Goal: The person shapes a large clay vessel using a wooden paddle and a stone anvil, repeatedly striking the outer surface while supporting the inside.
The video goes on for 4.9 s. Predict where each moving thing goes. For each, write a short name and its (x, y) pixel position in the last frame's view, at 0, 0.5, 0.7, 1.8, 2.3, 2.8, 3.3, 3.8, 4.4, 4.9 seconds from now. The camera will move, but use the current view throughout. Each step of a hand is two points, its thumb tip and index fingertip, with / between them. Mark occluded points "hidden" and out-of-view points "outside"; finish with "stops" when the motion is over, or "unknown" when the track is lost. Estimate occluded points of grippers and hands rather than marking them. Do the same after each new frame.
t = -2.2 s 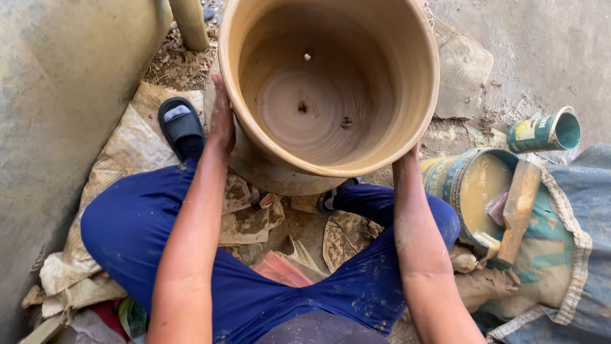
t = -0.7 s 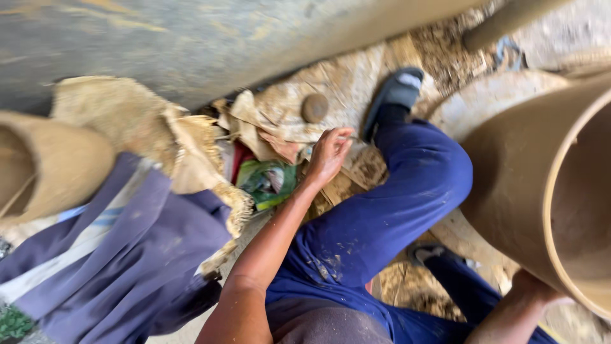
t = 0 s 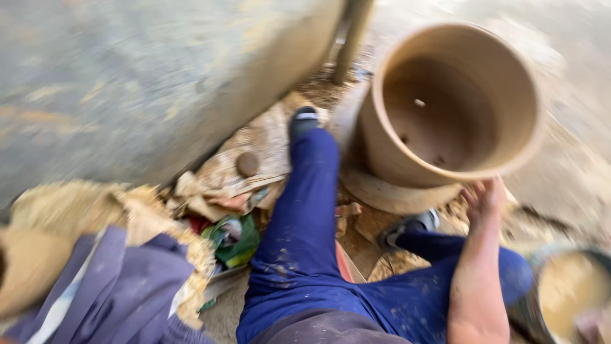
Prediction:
large clay pot: (449, 107) (449, 107) (449, 107) (449, 107) (449, 107) (449, 107) (449, 107) (449, 107) (449, 107) (434, 132)
thin wooden stick: (135, 195) (258, 107) (367, 147) (379, 156) (329, 135) (2, 292) hidden hidden hidden hidden
left hand: (124, 133)/(81, 129) (320, 134)/(321, 125) (380, 169)/(386, 166) (376, 166)/(378, 163) (356, 141)/(356, 138) outside (207, 131)/(200, 123) (286, 112)/(280, 98) (363, 70)/(359, 63) (362, 100)/(362, 104)
right hand: (497, 175)/(493, 170) (509, 201)/(507, 195) (506, 197)/(506, 191) (504, 196)/(503, 191) (503, 191)/(501, 186) unknown

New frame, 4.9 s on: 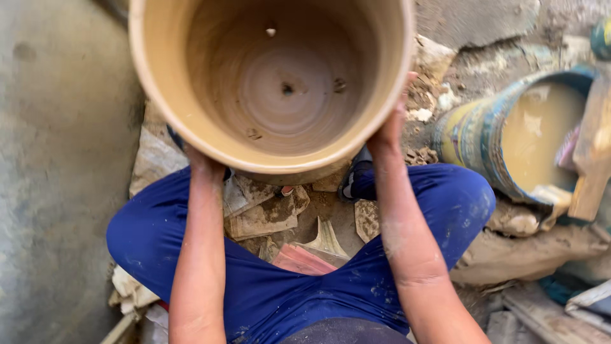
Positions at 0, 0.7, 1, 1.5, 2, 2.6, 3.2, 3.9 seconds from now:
large clay pot: (274, 78) (308, 71) (299, 72) (294, 71) (279, 65) (280, 51) (241, 51) (269, 46)
wooden paddle: (594, 148) (594, 148) (594, 148) (594, 148) (594, 148) (594, 148) (562, 137) (514, 174)
left hand: (172, 111)/(191, 100) (189, 107)/(212, 98) (198, 116)/(218, 108) (198, 105)/(218, 95) (162, 116)/(160, 98) (152, 99)/(182, 66) (154, 143)/(153, 112) (203, 173)/(207, 159)
right hand: (412, 83)/(374, 73) (394, 79)/(364, 76) (382, 91)/(357, 90) (370, 109)/(347, 107) (401, 78)/(378, 69) (425, 50)/(394, 40) (532, 169)/(579, 164) (528, 203)/(548, 182)

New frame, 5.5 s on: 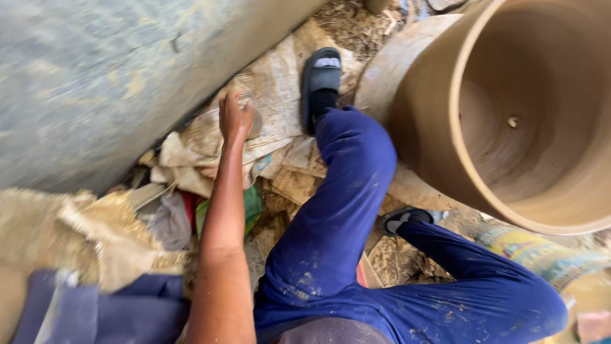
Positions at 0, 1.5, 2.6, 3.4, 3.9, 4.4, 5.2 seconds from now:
wooden paddle: hidden outside (505, 258) (470, 188) (484, 193) (474, 194) (469, 231)
round stone anvil: (248, 122) (310, 96) hidden hidden hidden hidden hidden
left hand: (250, 104)/(238, 94) (266, 112)/(324, 48) unknown
right hand: (494, 317)/(505, 324) outside (444, 227)/(450, 223) (403, 216)/(435, 201) (403, 210)/(434, 196) (413, 196)/(414, 191) (401, 213)/(423, 199)

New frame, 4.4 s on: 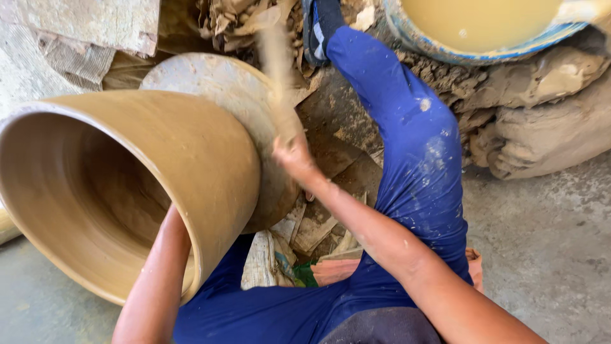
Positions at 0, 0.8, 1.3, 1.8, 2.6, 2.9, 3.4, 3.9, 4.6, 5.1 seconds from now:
wooden paddle: (279, 86) (327, 96) (242, 132) (254, 94) (314, 84) (263, 87) (294, 105) (245, 123) (244, 136) (263, 86)
right hand: (279, 151)/(283, 137) (286, 178)/(284, 139) (277, 185)/(269, 144) (280, 172)/(278, 129) (284, 174)/(289, 130) (285, 180)/(286, 136) (283, 175)/(289, 132) (275, 178)/(272, 139) (275, 186)/(271, 145) (274, 169)/(276, 135)

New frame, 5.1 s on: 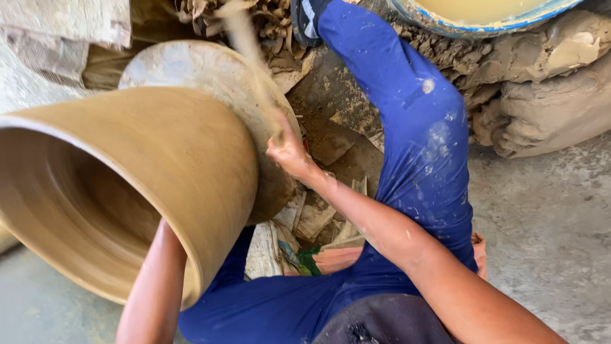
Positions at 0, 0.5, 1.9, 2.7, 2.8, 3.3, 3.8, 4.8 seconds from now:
large clay pot: hidden hidden hidden hidden hidden (115, 165) (115, 189) (112, 178)
round pottery turntable: hidden hidden hidden hidden hidden (233, 74) (241, 97) (241, 81)
wooden paddle: (253, 67) (247, 105) (307, 69) (218, 116) (234, 112) (307, 54) (210, 117) (208, 115)
right hand: (272, 154)/(272, 119) (276, 156)/(275, 130) (270, 145)/(271, 126) (270, 163)/(263, 126) (271, 165)/(266, 118) (268, 135)/(273, 113) (265, 167)/(255, 124) (269, 164)/(263, 132)

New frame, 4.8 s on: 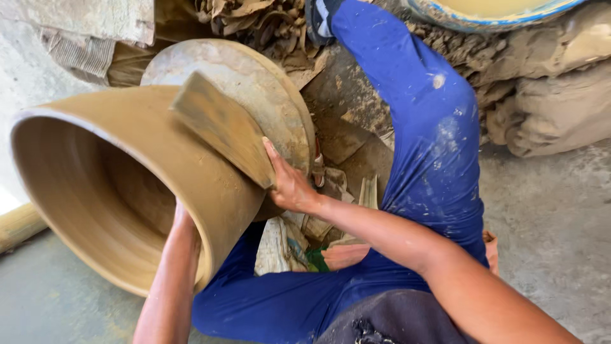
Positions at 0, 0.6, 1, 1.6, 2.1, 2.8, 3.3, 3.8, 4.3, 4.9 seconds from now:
large clay pot: (136, 183) (144, 189) (143, 189) (141, 195) (150, 191) (143, 192) (135, 180) (139, 190) stops
round pottery turntable: (258, 98) (252, 104) (250, 103) (258, 114) (257, 110) (249, 108) (259, 97) (258, 107) (250, 104) (262, 110)
wooden paddle: (225, 129) (286, 77) (314, 81) (233, 122) (328, 84) (278, 85) (220, 130) (227, 123) (291, 84) (230, 126)
left hand: (192, 159)/(204, 151) (185, 154)/(204, 150) (182, 152)/(203, 147) (183, 152)/(204, 149) (180, 156)/(203, 150) (186, 147)/(207, 143) (189, 148)/(209, 142) (193, 154)/(210, 148) (182, 155)/(203, 149) (194, 155)/(214, 150)
right hand: (280, 176)/(275, 146) (277, 163)/(280, 124) (277, 161)/(278, 145) (275, 183)/(264, 140) (285, 173)/(290, 128) (273, 171)/(272, 151) (278, 179)/(275, 146) (276, 183)/(267, 140) (276, 169)/(275, 145) (276, 185)/(268, 140)

